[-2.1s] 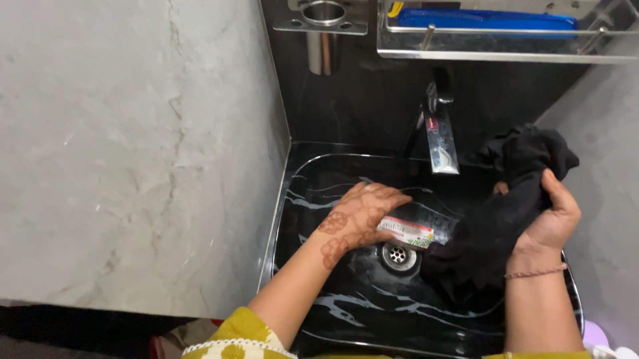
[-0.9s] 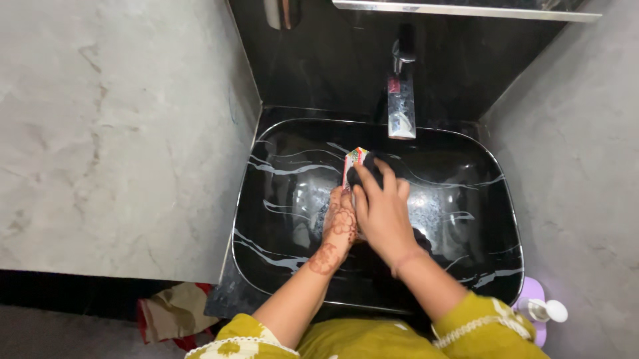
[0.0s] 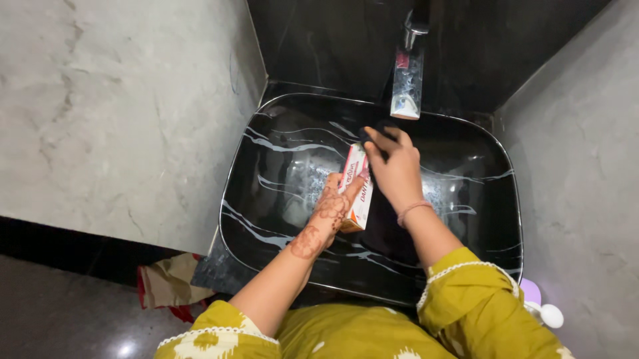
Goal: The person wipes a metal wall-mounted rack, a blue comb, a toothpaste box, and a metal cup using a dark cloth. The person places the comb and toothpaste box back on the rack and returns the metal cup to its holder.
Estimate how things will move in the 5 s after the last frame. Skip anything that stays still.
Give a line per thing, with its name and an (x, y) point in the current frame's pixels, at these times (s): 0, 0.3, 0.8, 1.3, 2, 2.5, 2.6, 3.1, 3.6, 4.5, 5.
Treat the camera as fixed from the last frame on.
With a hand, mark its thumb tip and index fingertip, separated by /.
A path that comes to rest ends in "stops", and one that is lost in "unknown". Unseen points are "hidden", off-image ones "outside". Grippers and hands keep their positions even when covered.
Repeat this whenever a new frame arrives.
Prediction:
toothpaste box: (356, 187) (352, 182) (324, 152) (347, 180) (347, 181) (335, 172) (319, 159) (340, 184) (320, 169) (343, 169) (325, 160)
dark cloth: (381, 214) (373, 206) (332, 178) (365, 161) (370, 163) (358, 166) (343, 178) (363, 157) (346, 186) (367, 183) (345, 193)
left hand: (358, 180)/(350, 180) (345, 169)/(358, 183) (310, 165)/(325, 163) (335, 166)/(349, 173) (341, 165)/(352, 179) (321, 160)/(338, 165) (307, 156)/(323, 159) (325, 172)/(330, 160) (323, 158)/(315, 156) (328, 162)/(344, 166) (317, 154)/(327, 160)
right hand: (367, 147)/(367, 131) (363, 152)/(365, 137) (325, 195)/(320, 170) (358, 159)/(361, 139) (361, 160)/(366, 142) (348, 172)/(354, 155) (335, 189)/(338, 171) (352, 161)/(360, 147) (341, 174)/(342, 168) (357, 167)/(358, 157) (338, 182)/(341, 173)

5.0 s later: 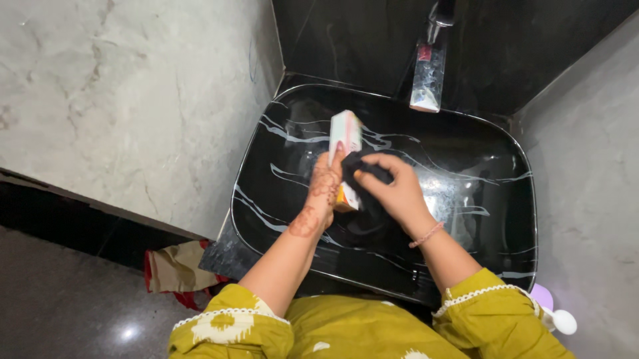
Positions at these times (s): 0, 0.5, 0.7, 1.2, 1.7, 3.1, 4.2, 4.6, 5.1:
toothpaste box: (345, 155) (374, 177) (358, 157) (341, 158) (368, 170) (320, 152) (321, 145) (322, 145) (332, 150)
dark cloth: (365, 187) (402, 180) (382, 182) (366, 186) (398, 184) (364, 184) (384, 166) (376, 167) (382, 166)
left hand: (338, 148)/(347, 155) (375, 170)/(377, 171) (350, 149)/(361, 152) (332, 151)/(341, 146) (360, 155)/(372, 166) (308, 142)/(336, 149) (314, 139)/(342, 144) (311, 138)/(340, 143) (325, 141)/(351, 154)
right hand: (359, 176)/(362, 167) (405, 142)/(407, 137) (380, 158)/(379, 151) (365, 171)/(364, 162) (399, 144)/(400, 140) (355, 194)/(362, 174) (369, 166)/(377, 147) (364, 170)/(371, 151) (370, 164)/(378, 146)

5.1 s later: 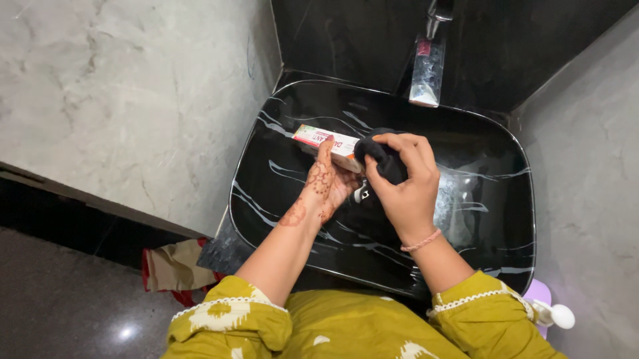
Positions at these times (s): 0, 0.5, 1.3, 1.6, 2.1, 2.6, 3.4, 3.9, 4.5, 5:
toothpaste box: (332, 146) (334, 147) (369, 154) (366, 154) (332, 155) (328, 129) outside outside hidden hidden
dark cloth: (381, 162) (389, 160) (399, 162) (402, 175) (392, 182) (396, 166) (398, 160) (398, 159) (403, 145) (405, 143)
left hand: (324, 136)/(350, 149) (330, 137)/(355, 154) (367, 162)/(356, 146) (364, 181)/(356, 151) (323, 168)/(333, 139) (325, 158)/(318, 123) (358, 45)/outside outside unknown
right hand: (369, 160)/(378, 142) (377, 156)/(386, 138) (390, 148)/(398, 136) (412, 137)/(421, 127) (384, 155)/(390, 141) (393, 144)/(400, 130) (391, 140)/(400, 127) (392, 137)/(401, 124) (393, 134)/(401, 119) (392, 132)/(399, 118)

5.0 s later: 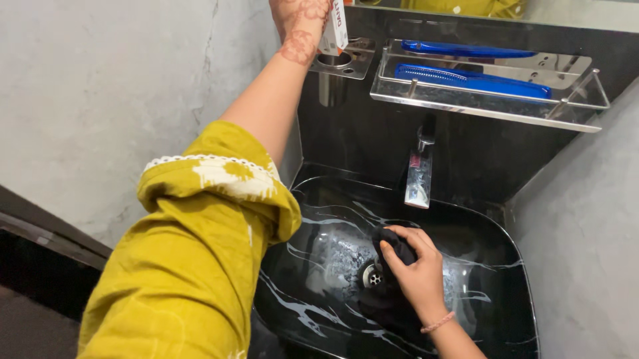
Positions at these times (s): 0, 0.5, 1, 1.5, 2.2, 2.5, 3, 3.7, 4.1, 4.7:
toothpaste box: hidden (336, 29) (328, 21) (327, 31) (331, 69) (331, 69) hidden hidden hidden hidden
dark cloth: (395, 254) (394, 254) (392, 257) (390, 261) (387, 275) (397, 291) (402, 295) (388, 306) (389, 309) (389, 311)
right hand: (384, 244)/(388, 231) (383, 246)/(389, 232) (381, 250)/(386, 235) (380, 254)/(386, 238) (381, 259)/(386, 245) (416, 252)/(408, 239) (429, 258)/(414, 247) (422, 158)/(445, 153) (428, 159)/(433, 143) (430, 162)/(428, 142)

